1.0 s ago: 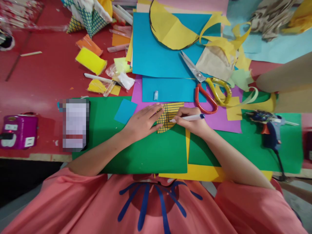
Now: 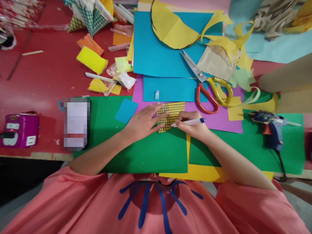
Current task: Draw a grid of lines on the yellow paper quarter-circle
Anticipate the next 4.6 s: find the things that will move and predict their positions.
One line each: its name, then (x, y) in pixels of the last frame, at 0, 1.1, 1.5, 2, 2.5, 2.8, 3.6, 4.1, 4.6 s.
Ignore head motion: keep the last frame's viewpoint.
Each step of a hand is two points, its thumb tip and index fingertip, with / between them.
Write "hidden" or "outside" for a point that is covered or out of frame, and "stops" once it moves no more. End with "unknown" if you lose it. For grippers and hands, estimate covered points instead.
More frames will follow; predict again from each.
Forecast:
white marker with blue end: (189, 122) (195, 112) (192, 113) (191, 113) (192, 115) (198, 113) (190, 116) (193, 116) (190, 118)
yellow paper quarter-circle with grid lines: (169, 116) (170, 124) (170, 124) (170, 124) (170, 124) (170, 122) (169, 118) (167, 116) (168, 116)
left hand: (162, 124)/(168, 113) (164, 132)/(169, 120) (164, 132)/(170, 120) (164, 132)/(170, 120) (164, 132)/(170, 120) (163, 130)/(169, 117) (161, 127)/(168, 117) (161, 124)/(167, 114) (161, 124)/(168, 115)
right hand: (175, 122)/(183, 127) (183, 107)/(184, 112) (180, 109)/(182, 114) (179, 110)/(182, 115) (179, 114)/(184, 119) (185, 109)/(187, 115) (177, 114)/(182, 119) (180, 112)/(183, 118) (176, 116)/(181, 122)

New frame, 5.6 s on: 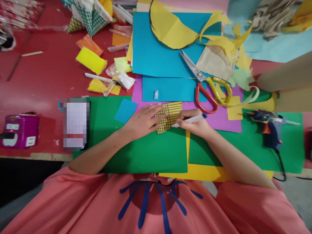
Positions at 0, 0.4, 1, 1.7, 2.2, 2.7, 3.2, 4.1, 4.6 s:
white marker with blue end: (190, 120) (194, 115) (193, 112) (190, 113) (191, 115) (192, 114) (189, 115) (191, 116) (188, 117)
yellow paper quarter-circle with grid lines: (167, 116) (167, 120) (167, 124) (167, 125) (168, 124) (167, 119) (166, 119) (163, 115) (163, 115)
left hand: (161, 124)/(167, 115) (160, 127)/(168, 116) (161, 133)/(170, 123) (162, 133)/(169, 123) (161, 132)/(169, 123) (160, 128)/(168, 118) (161, 128)/(168, 117) (161, 127)/(167, 114) (161, 127)/(167, 114)
right hand: (176, 121)/(184, 126) (181, 112)/(182, 116) (181, 108)/(182, 113) (177, 110)/(179, 115) (178, 112)/(183, 118) (179, 110)/(182, 116) (177, 112)/(181, 118) (178, 112)/(180, 118) (175, 115)/(177, 119)

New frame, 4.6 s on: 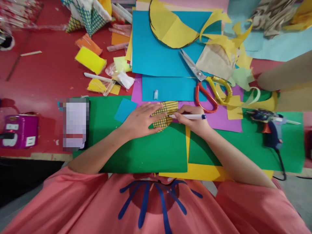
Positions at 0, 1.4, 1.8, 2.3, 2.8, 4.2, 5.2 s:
white marker with blue end: (188, 116) (194, 111) (190, 112) (189, 112) (190, 114) stops
yellow paper quarter-circle with grid lines: (163, 115) (165, 122) (165, 122) (165, 122) (165, 122) (164, 118) (162, 116)
left hand: (160, 127)/(166, 114) (163, 135)/(170, 122) (163, 136)/(170, 121) unknown
right hand: (175, 115)/(177, 119) (182, 107)/(181, 110) (178, 108)/(176, 111) (176, 109)/(175, 112) (176, 111)/(178, 116) (176, 114)/(177, 118) (176, 114)/(177, 119)

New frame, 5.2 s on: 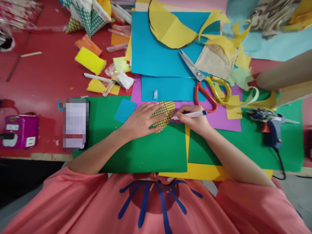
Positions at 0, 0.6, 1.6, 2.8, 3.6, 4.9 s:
white marker with blue end: (189, 115) (194, 111) (190, 113) (189, 114) (189, 114) (195, 111)
yellow paper quarter-circle with grid lines: (161, 116) (163, 123) (163, 127) (162, 122) (162, 119) (162, 119)
left hand: (161, 127)/(167, 115) (161, 132)/(168, 118) (162, 135)/(169, 123) (162, 131)/(168, 118) (160, 127)/(167, 116) (160, 128)/(167, 115)
right hand: (176, 114)/(176, 119) (182, 106)/(180, 111) (176, 110)/(176, 114) (176, 112)/(178, 116) (176, 111)/(176, 116) (181, 109)/(182, 115)

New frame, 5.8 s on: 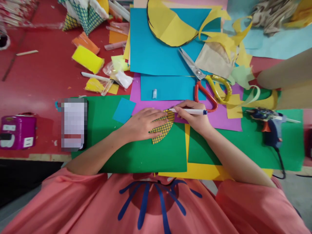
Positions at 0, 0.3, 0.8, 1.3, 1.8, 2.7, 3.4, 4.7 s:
right hand: (176, 109)/(174, 111) (174, 109)/(173, 111) (175, 110)/(176, 114) (177, 114)/(178, 119) (176, 116)/(181, 123) (175, 111)/(174, 113) (174, 112)/(175, 116) (174, 114)/(178, 119)

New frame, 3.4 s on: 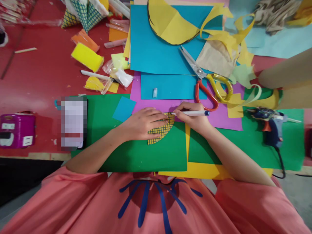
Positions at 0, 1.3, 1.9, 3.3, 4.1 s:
right hand: (175, 112)/(175, 115) (175, 113)/(178, 118) (176, 116)/(180, 122) (174, 110)/(176, 115) (174, 111)/(176, 116)

